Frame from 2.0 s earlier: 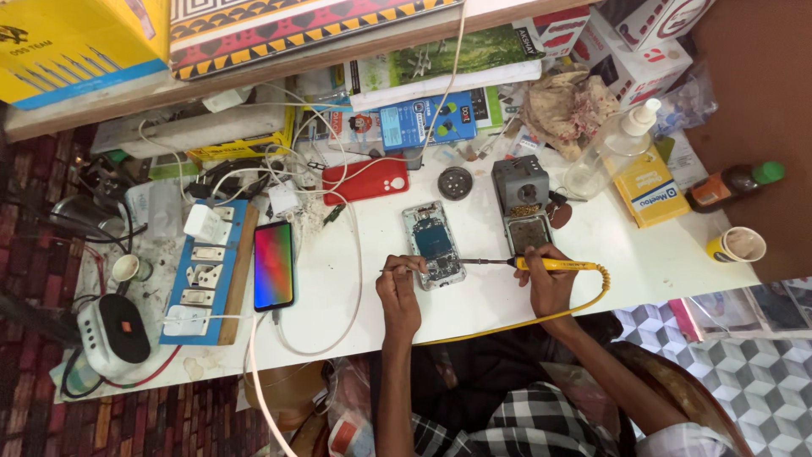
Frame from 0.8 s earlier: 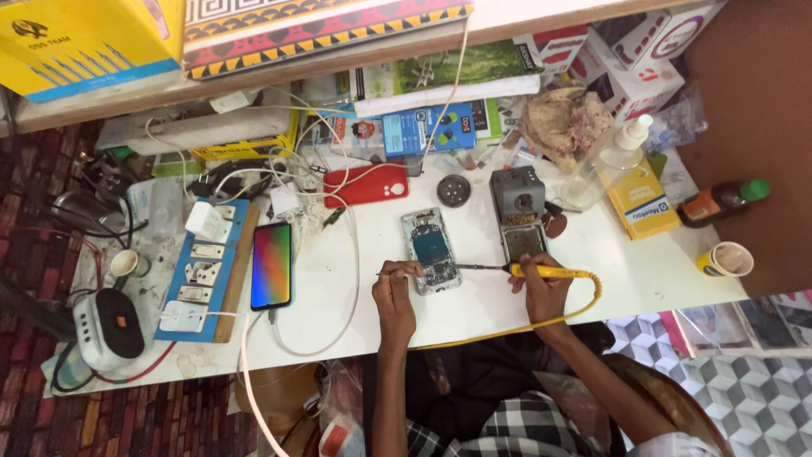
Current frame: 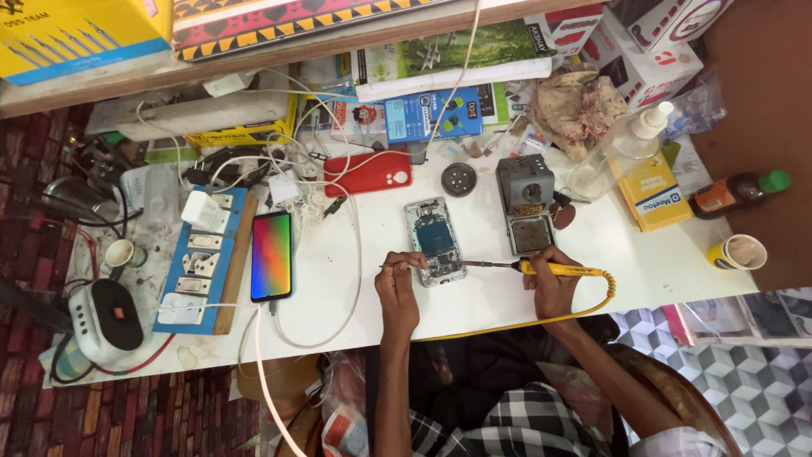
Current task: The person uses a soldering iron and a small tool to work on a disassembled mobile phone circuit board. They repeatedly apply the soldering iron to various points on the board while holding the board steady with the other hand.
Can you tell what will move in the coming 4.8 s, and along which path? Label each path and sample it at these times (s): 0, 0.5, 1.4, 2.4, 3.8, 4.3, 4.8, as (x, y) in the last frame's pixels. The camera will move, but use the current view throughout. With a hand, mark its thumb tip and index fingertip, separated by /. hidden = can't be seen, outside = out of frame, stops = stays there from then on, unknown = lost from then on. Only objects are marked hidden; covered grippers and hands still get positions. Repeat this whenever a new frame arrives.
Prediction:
left hand: (403, 259)/(417, 267) (403, 259)/(418, 267) (403, 261)/(417, 268) (399, 260)/(415, 267) (374, 254)/(400, 258) (381, 251)/(400, 254) (374, 257)/(393, 261)

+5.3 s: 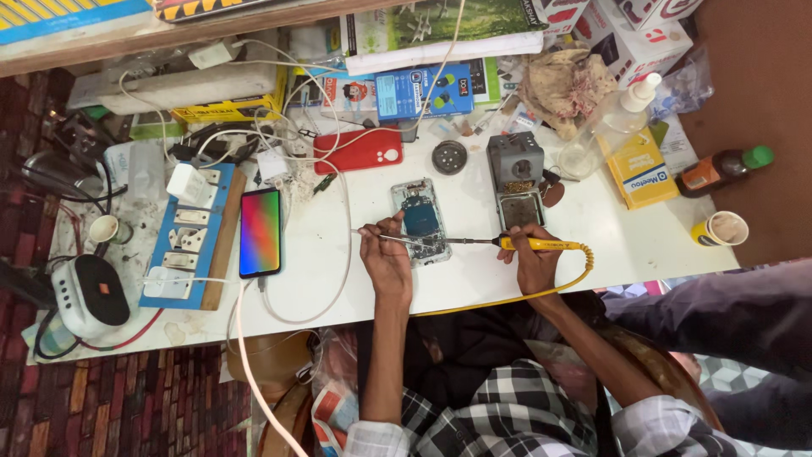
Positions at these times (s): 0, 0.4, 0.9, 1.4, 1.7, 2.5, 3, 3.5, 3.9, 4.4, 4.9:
thin metal tweezers: (386, 237) (388, 239) (388, 239) (384, 240) (380, 234) (396, 233) (392, 230) (391, 224) (385, 224) (382, 218) (389, 225)
left hand: (361, 229)/(379, 236) (363, 228)/(380, 235) (363, 228)/(381, 235) (361, 231)/(376, 233) (368, 226)/(377, 229) (391, 228)/(406, 235) (389, 226)/(405, 230) (389, 218)/(404, 221) (376, 215)/(394, 220) (368, 211)/(385, 210) (383, 216)/(397, 226)
right hand: (514, 229)/(510, 244) (515, 225)/(510, 240) (517, 225)/(510, 238) (534, 225)/(528, 238) (530, 227)/(527, 240) stops

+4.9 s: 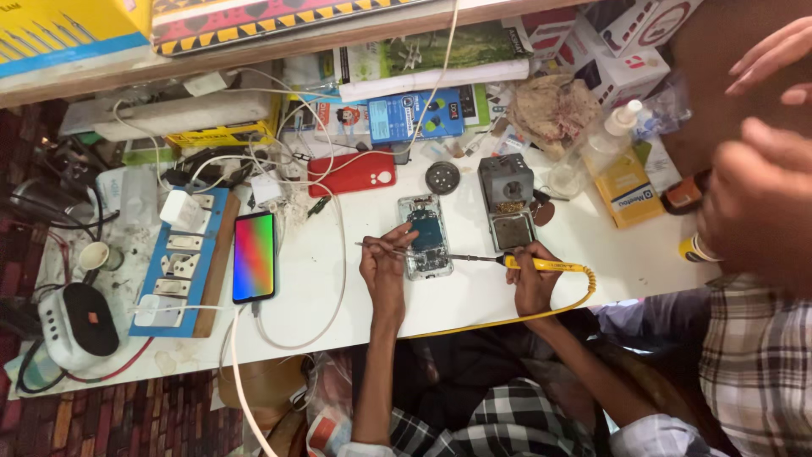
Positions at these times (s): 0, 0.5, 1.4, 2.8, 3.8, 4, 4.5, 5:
left hand: (378, 241)/(392, 250) (396, 246)/(412, 254) (390, 248)/(405, 254) (382, 250)/(398, 257) (373, 251)/(392, 257) (382, 245)/(401, 253) (394, 250)/(406, 258) (397, 251)/(406, 251)
right hand: (519, 250)/(521, 266) (518, 251)/(517, 263) (516, 248)/(519, 265) (517, 251)/(518, 266) (526, 250)/(524, 266) (525, 252)/(520, 265) (528, 248)/(521, 264) (518, 255)/(525, 242)

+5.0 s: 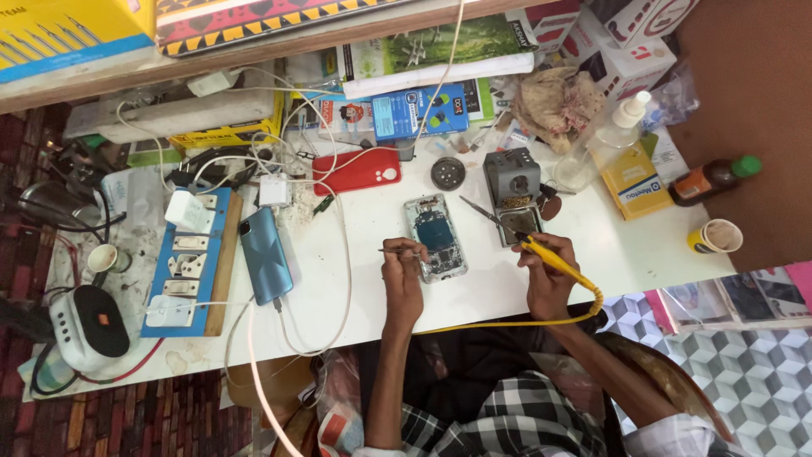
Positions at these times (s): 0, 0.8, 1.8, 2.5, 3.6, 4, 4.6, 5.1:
yellow soldering iron: (529, 245) (516, 274) (516, 278) (514, 287) (523, 260) (522, 274) stops
right hand: (529, 251)/(536, 237) (513, 264)/(522, 272) (511, 269)/(521, 278) (507, 278)/(516, 283) (523, 262)/(526, 254) (522, 266)/(523, 269) stops

